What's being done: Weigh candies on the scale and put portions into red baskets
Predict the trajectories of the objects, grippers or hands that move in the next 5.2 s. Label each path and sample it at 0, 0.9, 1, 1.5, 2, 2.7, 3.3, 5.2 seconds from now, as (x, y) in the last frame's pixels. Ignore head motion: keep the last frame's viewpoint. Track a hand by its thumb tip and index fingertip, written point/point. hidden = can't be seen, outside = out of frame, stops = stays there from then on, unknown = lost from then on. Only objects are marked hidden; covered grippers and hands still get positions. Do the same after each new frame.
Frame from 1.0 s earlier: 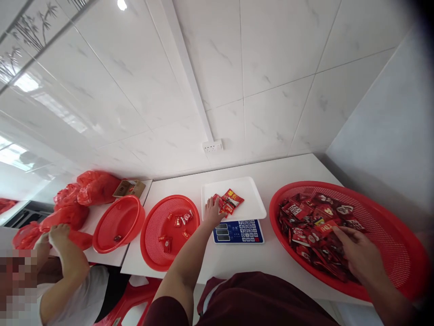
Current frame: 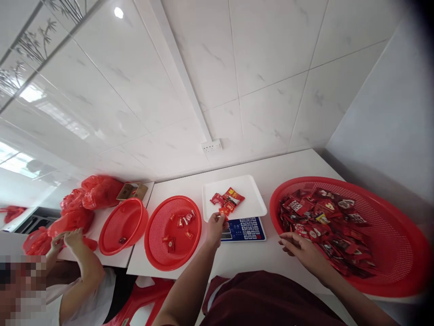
red plastic basket: (173, 233) (173, 233) (173, 233) (166, 228) (164, 206) (165, 203) (159, 213) (168, 210)
left hand: (225, 210)/(225, 213) (223, 257)/(223, 248) (216, 254)/(215, 243) (196, 261)/(197, 241) (183, 231)/(179, 216) (168, 231)/(166, 224) (167, 233)/(167, 233) (192, 231)/(183, 222)
right hand: (280, 239)/(279, 238) (255, 272)/(254, 269) (248, 273)/(247, 270) (235, 278)/(234, 273) (235, 282)/(233, 277) (231, 282)/(233, 280) (238, 268)/(240, 265) (306, 236)/(305, 232)

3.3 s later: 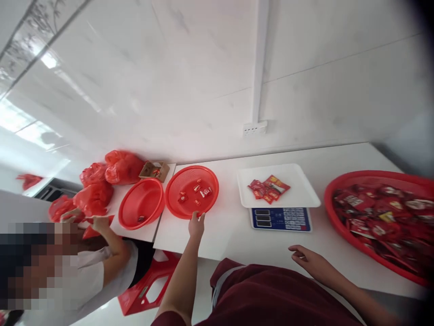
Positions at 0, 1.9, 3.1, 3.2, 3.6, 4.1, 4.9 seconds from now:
red plastic basket: (192, 192) (210, 190) (205, 176) (206, 176) (210, 175) (216, 171) (216, 171)
handful of red candy packets: hidden hidden hidden hidden (409, 212) (383, 214) (309, 226)
left hand: (203, 213)/(200, 213) (230, 213)/(217, 204) (221, 199)/(208, 193) (222, 198)/(209, 192) (226, 202)/(212, 192) (287, 211)/(281, 209) (315, 218)/(312, 217)
right hand: (293, 255)/(289, 252) (375, 231)/(368, 227) (361, 229)/(367, 215) (356, 233)/(364, 214) (390, 213)/(397, 214) (396, 213)/(392, 213) (312, 247)/(298, 227)

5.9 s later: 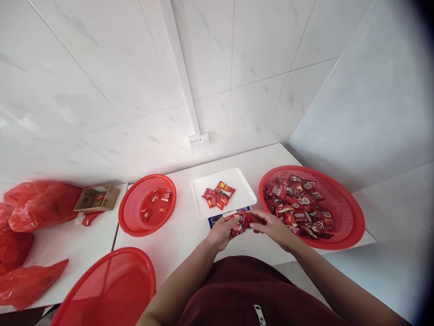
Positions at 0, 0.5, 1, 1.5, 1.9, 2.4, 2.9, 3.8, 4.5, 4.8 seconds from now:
red plastic basket: (147, 205) (147, 205) (147, 193) (129, 207) (133, 199) stops
red plastic basket: (107, 292) (107, 292) (107, 292) (107, 292) (133, 287) (161, 256) (168, 244) stops
handful of red candy packets: (241, 222) (249, 224) (272, 214) (264, 214) (264, 212) (286, 205) (290, 214) stops
small bunch of red candies: (210, 197) (210, 197) (210, 197) (210, 197) (210, 197) (210, 197) (210, 198) (178, 218) (178, 222) (178, 222)
left hand: (242, 216)/(244, 214) (247, 213)/(256, 219) (182, 211)/(179, 201) (164, 210)/(157, 208) (167, 241)/(147, 241) (198, 252)/(188, 232) (210, 217)/(210, 200) (183, 218)/(179, 207) (227, 201)/(232, 192) (222, 197)/(227, 192)
right hand: (249, 224)/(242, 213) (245, 227)/(243, 215) (265, 213)/(269, 208) (259, 213)/(262, 210) (259, 213)/(263, 209) (281, 205)/(285, 203) (286, 214)/(290, 213) stops

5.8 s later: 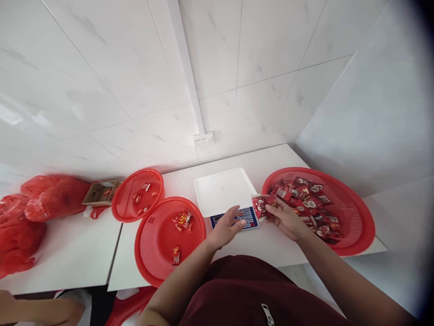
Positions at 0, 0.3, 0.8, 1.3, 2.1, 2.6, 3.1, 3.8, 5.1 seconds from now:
handful of red candy packets: (264, 206) (248, 213) (247, 226) (242, 222) hidden hidden hidden hidden hidden
red and white candy packet: (258, 206) (227, 208) (213, 201) stops
red candy packet with yellow label: hidden hidden hidden (234, 221) (221, 194) stops
small red-orange candy: hidden hidden hidden hidden hidden hidden (291, 201) (223, 202) (223, 202)
left hand: (245, 220)/(240, 206) (234, 208)/(233, 207) (238, 218)/(242, 218) (233, 219)/(228, 217) (241, 226)/(236, 223) (232, 227)/(229, 227) (229, 228)/(226, 228) (222, 231)/(220, 231) (232, 226)/(229, 226)
right hand: (265, 205)/(262, 200) (247, 215)/(244, 207) (245, 226)/(240, 221) (243, 222)/(242, 218) (241, 227)/(240, 226) (290, 216)/(291, 213) (285, 205)/(285, 201) (235, 196)/(238, 188) (320, 209)/(320, 205)

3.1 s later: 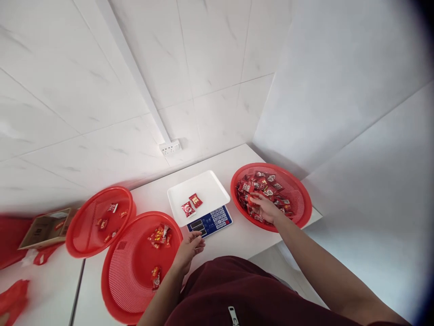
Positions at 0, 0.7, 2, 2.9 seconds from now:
small red-orange candy: (254, 195) (198, 209) stops
small red candy packet: hidden hidden (277, 197) (213, 204)
right hand: (249, 199)/(249, 196) (207, 200)/(210, 191) (275, 197)/(275, 193) (211, 196)/(212, 196)

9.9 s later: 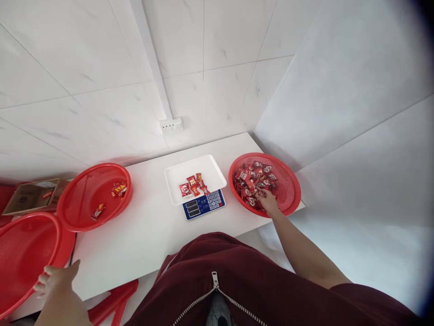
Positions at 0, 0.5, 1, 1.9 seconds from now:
red plastic basket: (26, 261) (7, 277) (103, 275) (139, 240)
small red candy packet: hidden (258, 189) (211, 192) (207, 190)
right hand: (256, 195)/(259, 190) (255, 193)/(257, 185) (211, 193)/(208, 189) (205, 192)/(205, 189)

